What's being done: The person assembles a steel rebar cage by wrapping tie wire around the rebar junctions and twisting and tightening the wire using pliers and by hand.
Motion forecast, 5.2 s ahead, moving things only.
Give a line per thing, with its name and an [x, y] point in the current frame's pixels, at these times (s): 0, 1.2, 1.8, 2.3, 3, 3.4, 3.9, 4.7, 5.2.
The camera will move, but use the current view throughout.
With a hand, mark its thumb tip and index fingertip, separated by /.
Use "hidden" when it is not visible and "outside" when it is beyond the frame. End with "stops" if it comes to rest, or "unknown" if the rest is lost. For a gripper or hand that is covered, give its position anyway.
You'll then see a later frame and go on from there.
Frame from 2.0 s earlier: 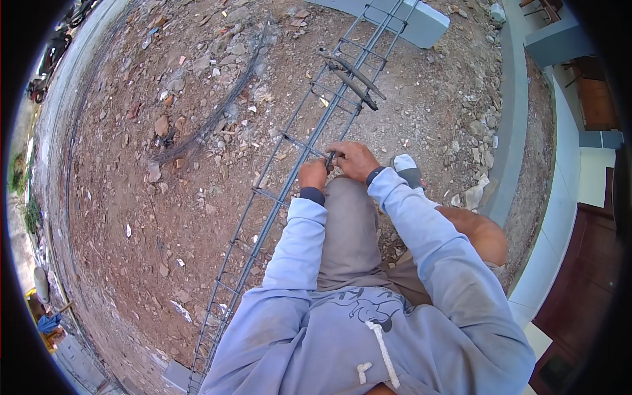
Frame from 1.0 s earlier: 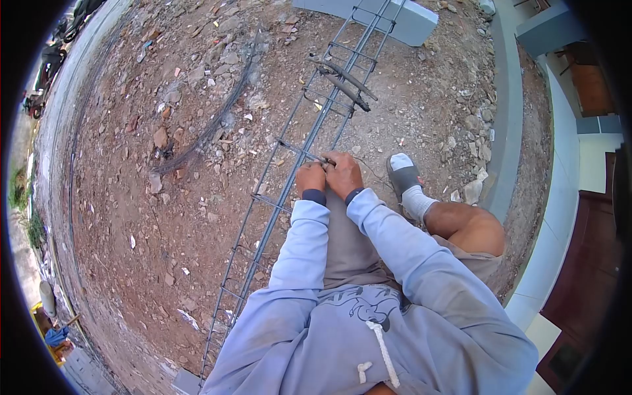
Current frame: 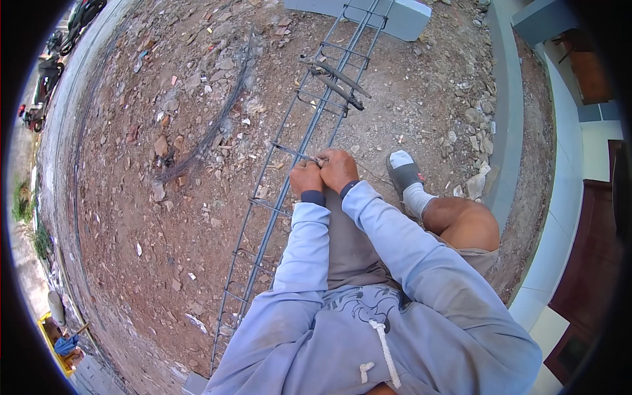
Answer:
dark metal pliers: [335, 79] [335, 79] [335, 79] [335, 79] [335, 79] [335, 79] [335, 79] [326, 76] [338, 98]
thin tie wire piece: [324, 162] [327, 168] [325, 167] [326, 167] [332, 170] [352, 163] [332, 162] hidden hidden
left hand: [311, 160]/[310, 163] [309, 164]/[309, 165] [311, 164]/[312, 164] [317, 172]/[313, 166] [318, 182]/[319, 168] [316, 177]/[321, 168] [314, 177]/[317, 167] [315, 187]/[308, 173] [346, 171]/[346, 167]
right hand: [321, 161]/[320, 158] [332, 167]/[334, 169] [332, 173]/[335, 170] [327, 166]/[332, 168] [340, 173]/[341, 171] [320, 176]/[320, 172] [336, 162]/[341, 158] [334, 95]/[347, 80] [346, 117]/[357, 116]

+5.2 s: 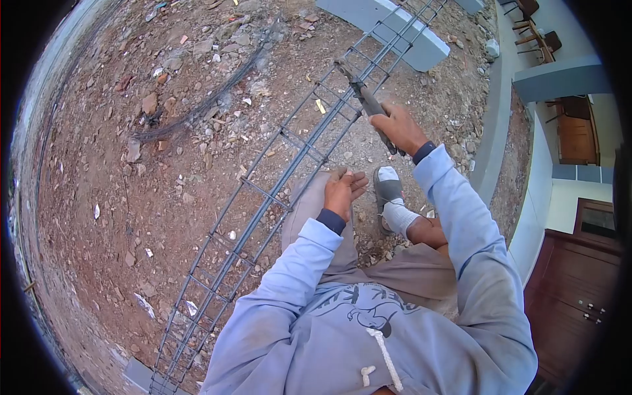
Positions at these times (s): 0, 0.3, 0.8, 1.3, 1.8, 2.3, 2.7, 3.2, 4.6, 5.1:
dark metal pliers: [367, 101] [359, 158] [357, 155] [357, 155] [357, 158] [358, 165] [363, 179] [366, 174] [368, 165] [369, 156]
left hand: [349, 172]/[346, 169] [350, 173]/[341, 164] [343, 172]/[332, 160] [342, 172]/[339, 161] [343, 172]/[342, 164] [338, 170]/[342, 167] [348, 159]/[360, 163] [352, 154]/[357, 156] [353, 146]/[358, 152] [350, 145]/[363, 151]
right hand: [372, 120]/[378, 123] [380, 177]/[376, 169] [381, 169]/[363, 138] [378, 166]/[359, 140] [380, 168]/[361, 143] [379, 176]/[378, 152] [377, 195]/[379, 196] [390, 191]/[389, 165] [403, 185]/[396, 157] [399, 156]/[394, 143]

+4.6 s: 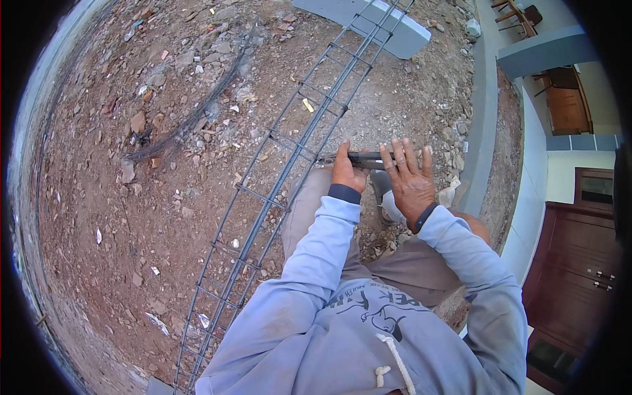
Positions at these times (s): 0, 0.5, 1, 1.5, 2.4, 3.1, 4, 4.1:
dark metal pliers: [361, 159] [361, 149] [354, 140] [359, 171] [361, 171] [362, 183] [361, 172] [362, 182]
left hand: [344, 141]/[350, 147] [341, 141]/[355, 146] [355, 158]/[357, 167] [354, 160]/[354, 166] [352, 151]/[354, 154] [346, 153]/[353, 159] [346, 161]/[354, 164] [345, 162]/[355, 164]
right hand: [399, 175]/[388, 147] [391, 146]/[385, 134] [382, 130]/[375, 120] [385, 185]/[382, 179] [387, 187]/[384, 165] [373, 203]/[384, 192] [379, 187]/[384, 184] [370, 203]/[377, 206]

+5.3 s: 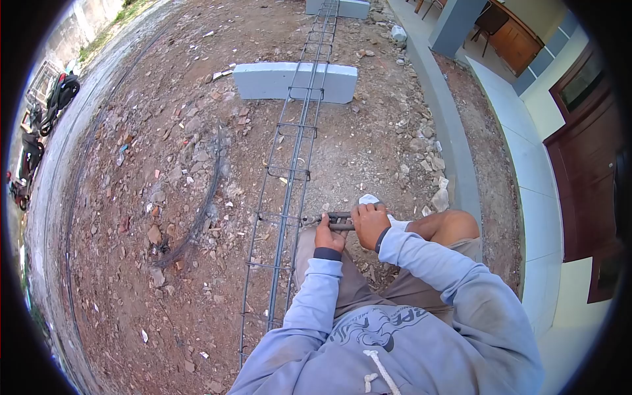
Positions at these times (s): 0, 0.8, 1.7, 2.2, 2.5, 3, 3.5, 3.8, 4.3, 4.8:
dark metal pliers: [340, 220] [332, 230] [317, 229] [308, 264] [279, 273] hidden hidden hidden hidden hidden
left hand: [322, 213]/[331, 212] [310, 216]/[319, 216] [275, 229]/[293, 219] [246, 288]/[281, 265] [207, 371]/[234, 291] unknown
right hand: [361, 225]/[359, 212] [348, 251]/[351, 222] [335, 224]/[331, 217] [345, 235]/[337, 223] [316, 229]/[317, 186] unknown

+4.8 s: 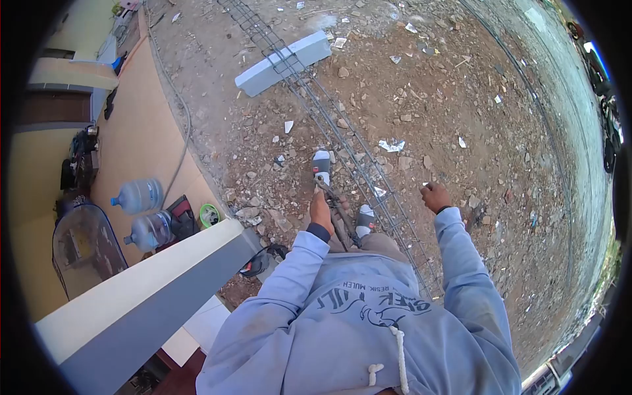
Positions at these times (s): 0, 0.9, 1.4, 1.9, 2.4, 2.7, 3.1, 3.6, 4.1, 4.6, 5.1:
dark metal pliers: [336, 209] [326, 154] [319, 159] [319, 151] [361, 241] [382, 285] [399, 316] [442, 352] [427, 390] outside outside
thin tie wire piece: hidden [371, 114] [373, 112] [360, 133] [359, 272] [382, 344] [376, 376] outside outside outside outside
left hand: [317, 192]/[334, 194] [321, 147]/[331, 156] [314, 148]/[322, 157] [316, 128]/[321, 137] [377, 210]/[377, 230] [411, 266]/[402, 280] [425, 314]/[411, 317] [458, 355]/[447, 355] [440, 391]/[431, 390] outside outside
right hand: [421, 191]/[424, 193] [369, 116]/[371, 116] [372, 117]/[371, 114] [357, 131]/[359, 138] [362, 277]/[357, 280] [380, 348]/[373, 344] [375, 381]/[375, 375] outside outside outside outside

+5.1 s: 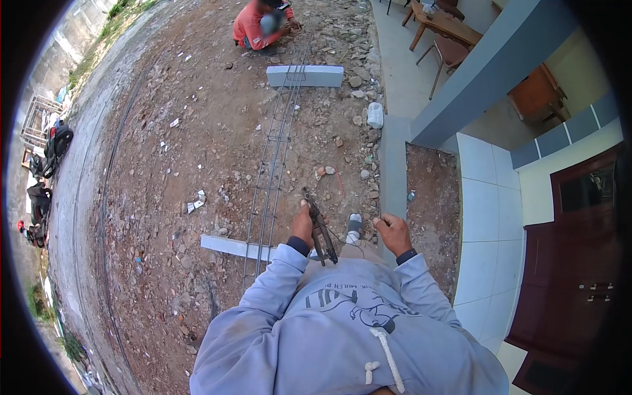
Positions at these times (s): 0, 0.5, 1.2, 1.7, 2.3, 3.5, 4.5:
dark metal pliers: [319, 227] [323, 141] [319, 75] [298, 84] [309, 105] [317, 127] [312, 114]
thin tie wire piece: [375, 221] [379, 115] [353, 59] [331, 68] [322, 89] [312, 129] [307, 119]
left hand: [302, 201]/[316, 209] [301, 128]/[315, 130] [299, 68]/[311, 70] [279, 81]/[287, 81] [296, 106]/[303, 106] [312, 131]/[316, 130] [296, 116]/[293, 119]
right hand: [377, 221]/[382, 226] [380, 114]/[386, 121] [353, 57]/[356, 61] [331, 68]/[333, 70] [321, 90]/[325, 92] [312, 128]/[315, 129] [307, 118]/[306, 120]

